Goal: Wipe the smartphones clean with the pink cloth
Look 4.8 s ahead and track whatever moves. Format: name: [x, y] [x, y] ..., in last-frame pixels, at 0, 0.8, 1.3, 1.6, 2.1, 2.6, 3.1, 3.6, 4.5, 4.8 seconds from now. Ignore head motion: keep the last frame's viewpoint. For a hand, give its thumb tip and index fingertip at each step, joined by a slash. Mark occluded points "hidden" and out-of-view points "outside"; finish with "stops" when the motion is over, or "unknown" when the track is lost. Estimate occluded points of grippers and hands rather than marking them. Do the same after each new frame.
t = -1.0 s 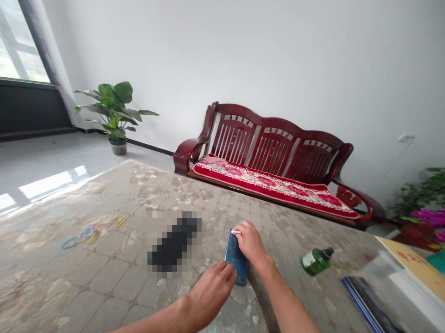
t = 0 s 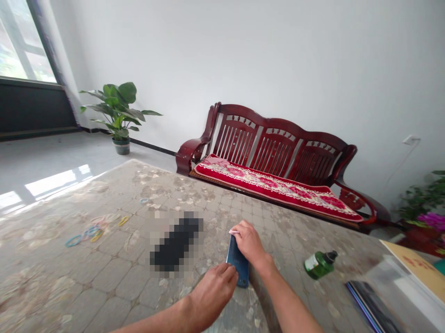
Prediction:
blue-backed smartphone: [238, 258] [237, 259] [238, 259] [239, 259] [238, 259] [239, 259] [239, 259] [240, 258] [239, 245] [238, 246]
small pink cloth: [233, 231] [227, 246] [241, 229] [249, 240] [243, 246] [238, 236] [238, 234] [256, 244] [257, 243] [242, 247]
left hand: [227, 289]/[234, 287] [228, 287]/[234, 286] [229, 288]/[235, 286] [230, 289]/[236, 287] [228, 286]/[235, 288] [228, 286]/[234, 289] [227, 288]/[237, 288] [234, 282]/[238, 282] [230, 270]/[236, 252] [224, 267]/[228, 257]
right hand: [237, 232]/[231, 235] [232, 245]/[227, 252] [245, 230]/[239, 235] [254, 242]/[245, 243] [249, 246]/[239, 248] [244, 238]/[236, 241] [237, 234]/[235, 233] [254, 240]/[251, 239] [257, 243]/[252, 242] [245, 249]/[236, 245]

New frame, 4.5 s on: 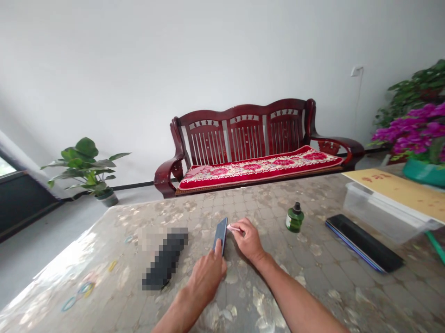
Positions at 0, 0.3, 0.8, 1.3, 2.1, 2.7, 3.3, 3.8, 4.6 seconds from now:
blue-backed smartphone: [220, 237] [220, 237] [219, 241] [216, 241] [221, 250] [225, 251] stops
small pink cloth: [233, 228] [218, 237] [224, 223] [228, 212] [225, 217] [227, 218] [228, 242] [221, 239] [218, 241]
left hand: [215, 261]/[222, 244] [210, 261]/[215, 251] [207, 265]/[213, 250] [200, 253]/[207, 247] [214, 276]/[216, 250] [217, 276]/[220, 258] [221, 274]/[224, 272] [223, 273]/[225, 272] [225, 275]/[226, 275]
right hand: [233, 228]/[229, 229] [221, 237]/[213, 239] [229, 225]/[221, 226] [225, 210]/[225, 212] [223, 215]/[223, 215] [224, 215]/[224, 216] [231, 239]/[226, 246] [225, 236]/[220, 242] [222, 238]/[217, 245]

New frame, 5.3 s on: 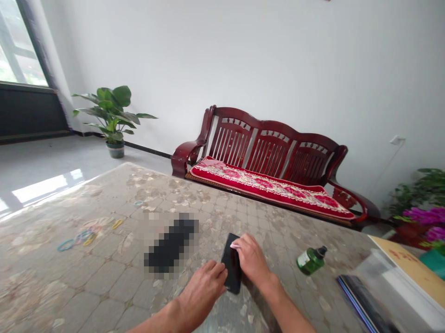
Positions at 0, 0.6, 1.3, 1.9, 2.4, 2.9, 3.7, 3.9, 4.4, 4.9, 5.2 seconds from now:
blue-backed smartphone: [232, 262] [232, 262] [235, 263] [233, 264] [228, 245] [236, 270] stops
small pink cloth: [234, 245] [241, 239] [255, 246] [262, 243] [260, 244] [247, 247] [233, 257] [234, 239] [233, 238] [235, 243] [233, 262]
left hand: [228, 285]/[226, 286] [223, 288]/[226, 283] [227, 284]/[225, 291] [225, 256]/[246, 249] [216, 257]/[214, 242] [219, 296]/[229, 283] [227, 298]/[228, 297] [228, 300]/[225, 304] [229, 298]/[227, 297] stops
right hand: [239, 246]/[232, 250] [243, 238]/[237, 245] [255, 242]/[252, 240] [262, 241]/[260, 237] [261, 241]/[259, 238] [249, 245]/[244, 246] [238, 255]/[230, 259] [239, 240]/[233, 244] [237, 240]/[231, 244] [240, 243]/[234, 247] [237, 260]/[231, 264]

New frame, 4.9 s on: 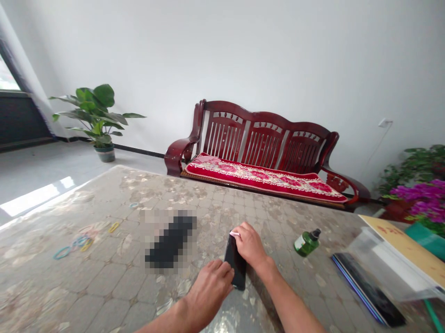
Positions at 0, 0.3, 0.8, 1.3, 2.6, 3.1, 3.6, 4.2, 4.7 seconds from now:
blue-backed smartphone: [236, 259] [236, 259] [235, 259] [235, 259] [234, 257] [236, 257] [234, 260] [228, 253] [229, 253]
small pink cloth: [234, 234] [233, 251] [238, 254] [236, 251] [241, 243] [245, 245] [250, 244] [241, 238] [244, 235]
left hand: [231, 286]/[231, 285] [230, 286]/[230, 285] [231, 285]/[231, 284] [231, 285]/[231, 284] [226, 257]/[227, 240] [239, 249]/[236, 241] [239, 251]/[238, 249] [237, 261]/[239, 254] [239, 262]/[239, 247]
right hand: [238, 234]/[233, 238] [237, 249]/[231, 254] [241, 253]/[235, 257] [240, 250]/[234, 255] [241, 240]/[238, 241] [244, 242]/[241, 242] [249, 243]/[246, 242] [246, 247]/[236, 239] [251, 244]/[240, 238]

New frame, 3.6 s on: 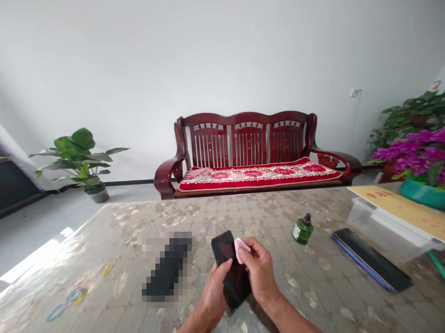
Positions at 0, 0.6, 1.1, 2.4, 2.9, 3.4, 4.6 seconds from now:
blue-backed smartphone: [232, 269] [222, 265] [223, 264] [219, 261] [218, 256] [210, 254] [208, 254]
small pink cloth: [241, 249] [223, 247] [227, 243] [214, 259] [213, 272] [219, 267] [217, 271]
left hand: [234, 258]/[235, 256] [232, 270]/[234, 262] [234, 271]/[233, 255] [208, 240]/[230, 247] [204, 239]/[228, 245] [201, 241]/[212, 235] [198, 244]/[210, 235]
right hand: [239, 248]/[238, 248] [230, 254]/[218, 250] [235, 250]/[223, 247] [220, 261]/[211, 265] [220, 271]/[209, 278] [229, 270]/[214, 267] [228, 275]/[212, 271]

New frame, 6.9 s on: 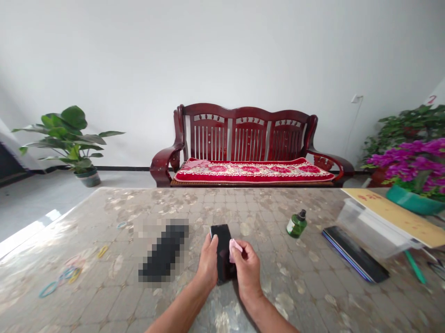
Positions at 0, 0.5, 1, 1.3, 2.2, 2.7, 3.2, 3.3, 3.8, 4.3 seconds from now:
small pink cloth: [234, 249] [235, 247] [227, 255] [225, 231] [219, 239] [219, 241] [220, 246] [219, 233] [227, 235] [229, 240]
right hand: [233, 245]/[232, 245] [234, 243]/[232, 243] [230, 253]/[225, 258] [221, 236]/[221, 230] [223, 237]/[218, 242] [222, 238]/[217, 244] [223, 242]/[218, 248] [223, 233]/[218, 238] [231, 235]/[226, 241] [233, 238]/[228, 244]

